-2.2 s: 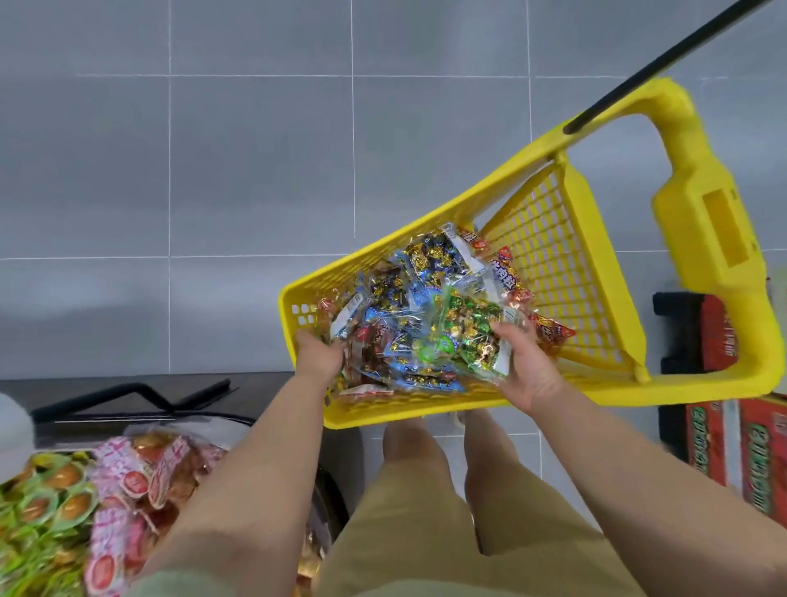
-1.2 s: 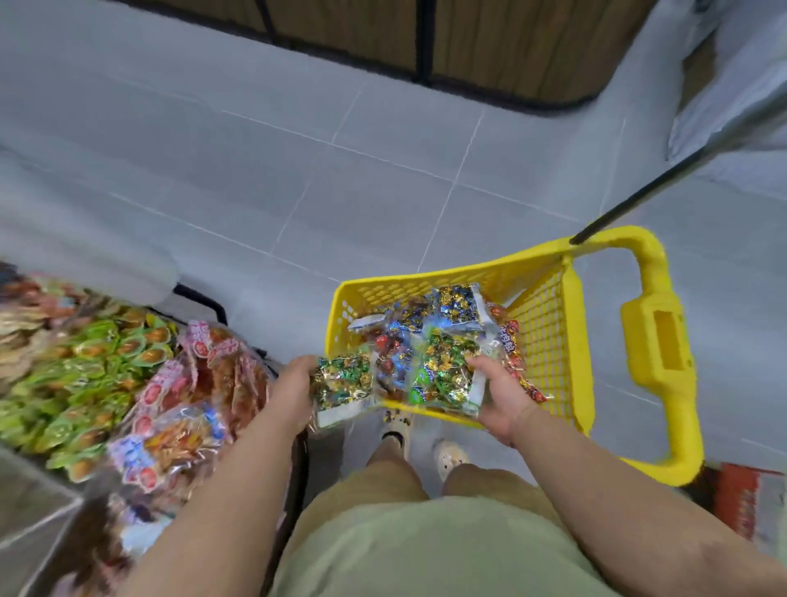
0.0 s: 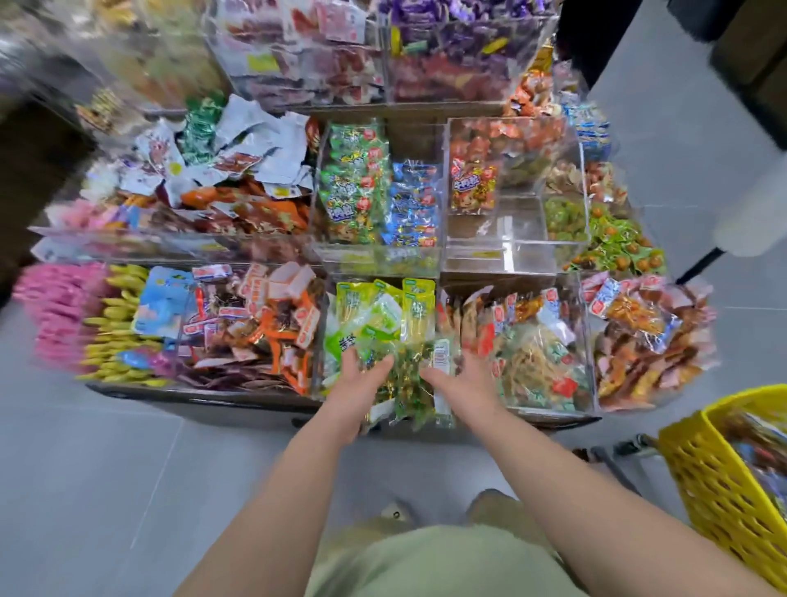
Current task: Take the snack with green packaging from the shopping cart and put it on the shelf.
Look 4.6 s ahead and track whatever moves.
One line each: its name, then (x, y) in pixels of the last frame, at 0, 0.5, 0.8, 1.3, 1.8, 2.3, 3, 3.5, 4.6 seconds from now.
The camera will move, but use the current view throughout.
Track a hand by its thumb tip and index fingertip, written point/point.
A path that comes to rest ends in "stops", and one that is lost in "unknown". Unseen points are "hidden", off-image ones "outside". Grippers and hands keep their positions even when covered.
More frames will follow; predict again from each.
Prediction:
green snack packet: (425, 382) (399, 315) (417, 254) (410, 227) (345, 211) (357, 180) (361, 212) (338, 205) (314, 201)
green snack packet: hidden (375, 314) (357, 282) (294, 233) (255, 202) (242, 168) (258, 176) (255, 175) (335, 162)
green snack packet: (379, 388) (367, 331) hidden hidden hidden hidden hidden hidden (261, 172)
left hand: (389, 347)/(353, 337) (372, 300)/(371, 300) (336, 280)/(356, 275) (275, 234)/(293, 229) (236, 188)/(244, 191) (226, 155)/(236, 158) (238, 160)/(245, 171) (233, 158)/(245, 165) (248, 141)/(239, 149)
right hand: (417, 364)/(451, 343) (383, 305)/(385, 272) (422, 254)/(433, 237) (415, 233)/(430, 229) (343, 178)/(376, 186) (368, 158)/(382, 176) (371, 205)/(377, 184) (324, 209)/(332, 176) (335, 176)/(346, 153)

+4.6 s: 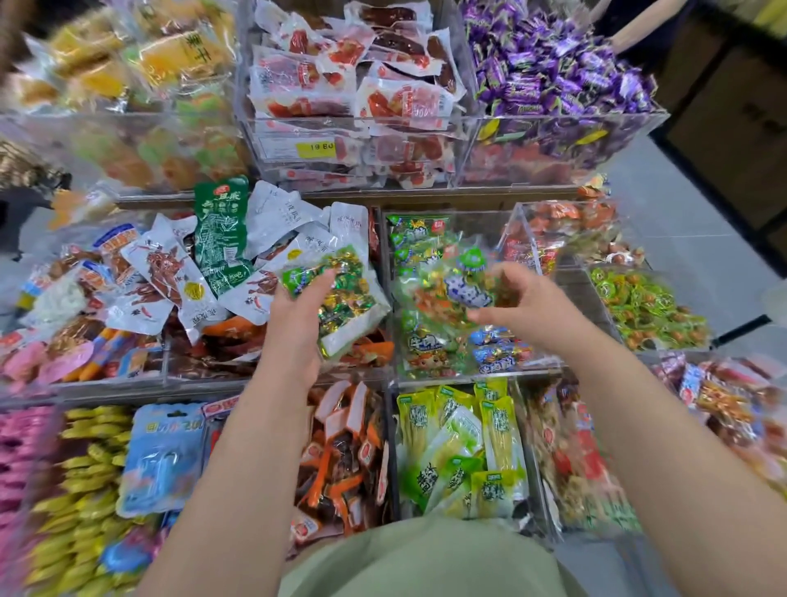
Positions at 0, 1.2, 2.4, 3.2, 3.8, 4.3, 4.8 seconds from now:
green snack packet: (453, 291) (429, 327) (440, 338) hidden hidden hidden hidden
green snack packet: (341, 302) (346, 292) (517, 363) (439, 375) (440, 354) (440, 355) (431, 350)
left hand: (331, 269)/(298, 267) (306, 275)/(326, 271) (436, 361)/(442, 286) (433, 348)/(438, 292) (429, 343)/(436, 293) (425, 337)/(434, 298) (422, 320)/(431, 291)
right hand: (463, 313)/(474, 283) (411, 355)/(405, 311) (519, 343)/(521, 335) (464, 357)/(430, 346) (477, 330)/(450, 324) (461, 372)/(451, 341) (451, 350)/(441, 328)

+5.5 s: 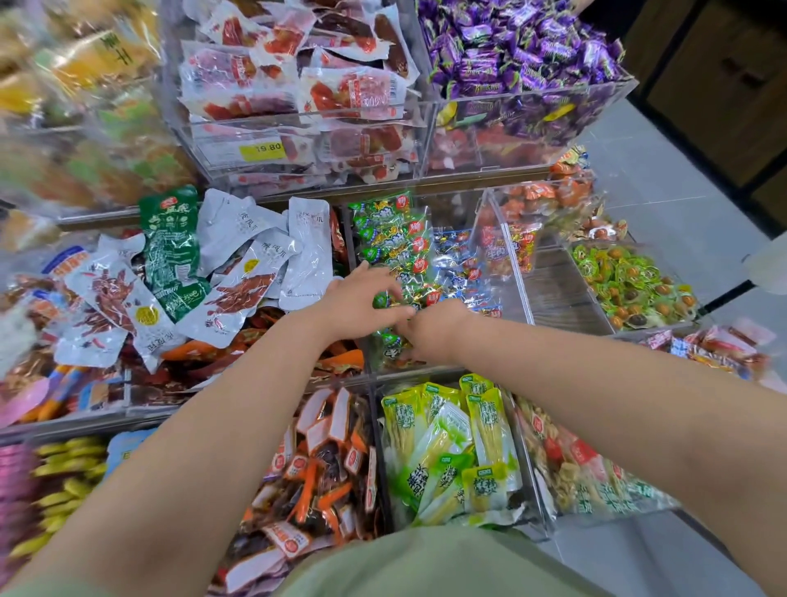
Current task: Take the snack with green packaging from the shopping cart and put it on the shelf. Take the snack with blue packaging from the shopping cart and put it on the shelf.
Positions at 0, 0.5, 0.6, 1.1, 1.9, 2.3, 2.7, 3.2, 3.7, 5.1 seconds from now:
green snack packet: (400, 345) (406, 349) (406, 348) (415, 346) (416, 344) (416, 344) (416, 344) (416, 344) (416, 344) hidden
left hand: (411, 308)/(406, 301) (383, 364)/(370, 357) (385, 365)/(368, 359) (399, 357)/(392, 350) (414, 360)/(414, 270) (414, 351)/(404, 245) (407, 355)/(400, 259) (422, 298)/(411, 292) (467, 491)/(469, 504) outside
right hand: (398, 343)/(399, 318) (419, 361)/(412, 337) (418, 359)/(414, 335) (418, 358)/(451, 349) (416, 342)/(445, 281) (436, 226)/(448, 222) (414, 220)/(417, 236) (468, 270)/(464, 273) (571, 544)/(571, 559) outside

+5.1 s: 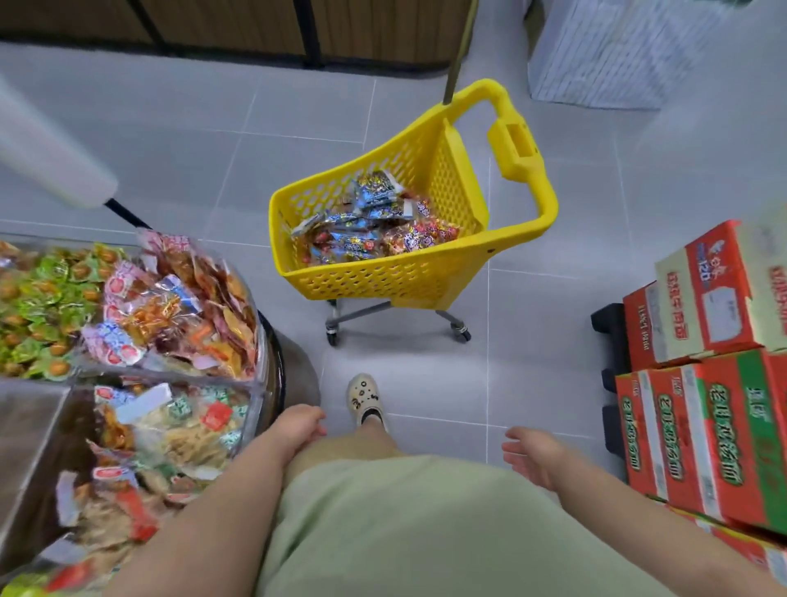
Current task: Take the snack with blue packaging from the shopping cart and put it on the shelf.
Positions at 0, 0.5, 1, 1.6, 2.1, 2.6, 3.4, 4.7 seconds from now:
blue snack packet: (344, 250) (344, 250) (356, 237) (337, 209) (334, 229) (319, 240) (308, 235) hidden
blue snack packet: (375, 188) (375, 188) (375, 188) (375, 188) (375, 188) (387, 205) (327, 235) (276, 323)
blue snack packet: hidden hidden hidden hidden hidden hidden (356, 173) (334, 250)
left hand: (322, 413)/(325, 425) (291, 302)/(293, 309) (306, 255)/(308, 252) (309, 211)/(309, 216) (328, 221)/(329, 227) (320, 230)/(318, 230) (320, 202)/(315, 227) (262, 299)/(254, 307)
right hand: (503, 432)/(500, 437) (430, 255)/(428, 258) (375, 241)/(375, 240) (357, 191)/(358, 194) (367, 183)/(364, 186) (392, 209)/(422, 209) (328, 207)/(341, 219) (341, 253)/(341, 247)

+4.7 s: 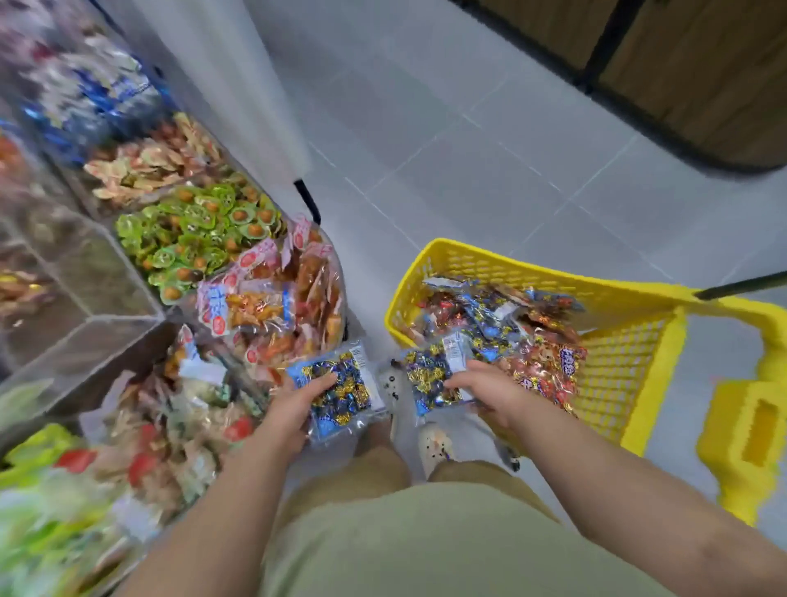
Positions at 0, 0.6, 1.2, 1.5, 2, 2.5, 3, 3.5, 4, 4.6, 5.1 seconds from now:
blue snack packet: (338, 391) outside outside outside outside outside outside outside outside outside outside
blue snack packet: (438, 373) (215, 493) outside outside outside outside outside outside outside outside outside
left hand: (337, 380)/(329, 372) outside outside outside outside outside outside outside outside outside outside
right hand: (442, 381)/(449, 365) (214, 505)/(235, 463) outside/(1, 453) outside outside outside outside outside outside outside outside

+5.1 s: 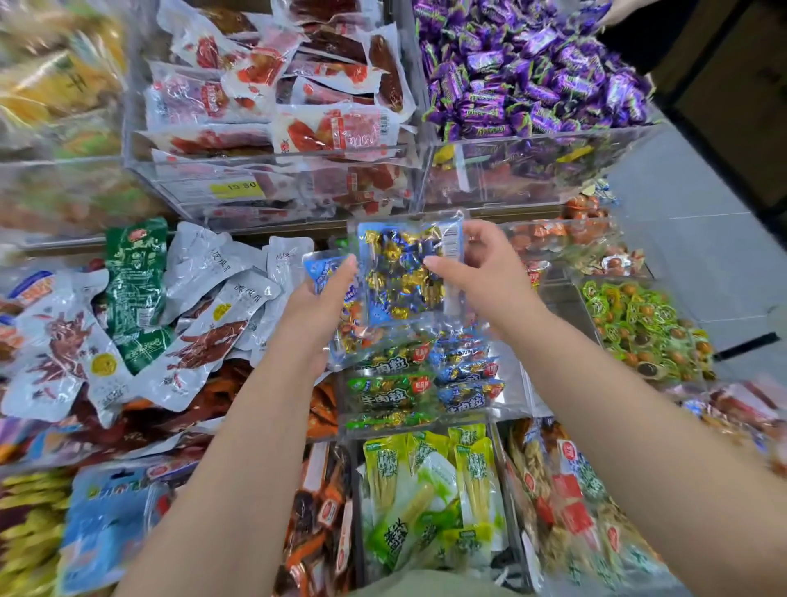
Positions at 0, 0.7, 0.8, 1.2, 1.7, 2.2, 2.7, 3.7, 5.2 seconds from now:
blue snack packet: (338, 302) (349, 326) (357, 326) (358, 316) (366, 322) (373, 321) (367, 322) (493, 264) (457, 279)
blue snack packet: (409, 271) (405, 345) (409, 344) (458, 276) (464, 255) (446, 267) (448, 267) (439, 271) hidden
left hand: (352, 250)/(327, 270) (401, 317)/(367, 291) (399, 312)/(373, 292) (363, 279)/(329, 276) (370, 291)/(348, 289) (374, 285)/(330, 282) (374, 284)/(326, 281) (436, 328)/(397, 267) (426, 325)/(400, 268)
right hand: (424, 256)/(449, 233) (407, 348)/(404, 266) (413, 354)/(406, 271) (459, 265)/(461, 236) (466, 236)/(463, 212) (469, 258)/(470, 238) (435, 285)/(425, 234) (491, 255)/(519, 210) (456, 319)/(453, 294)

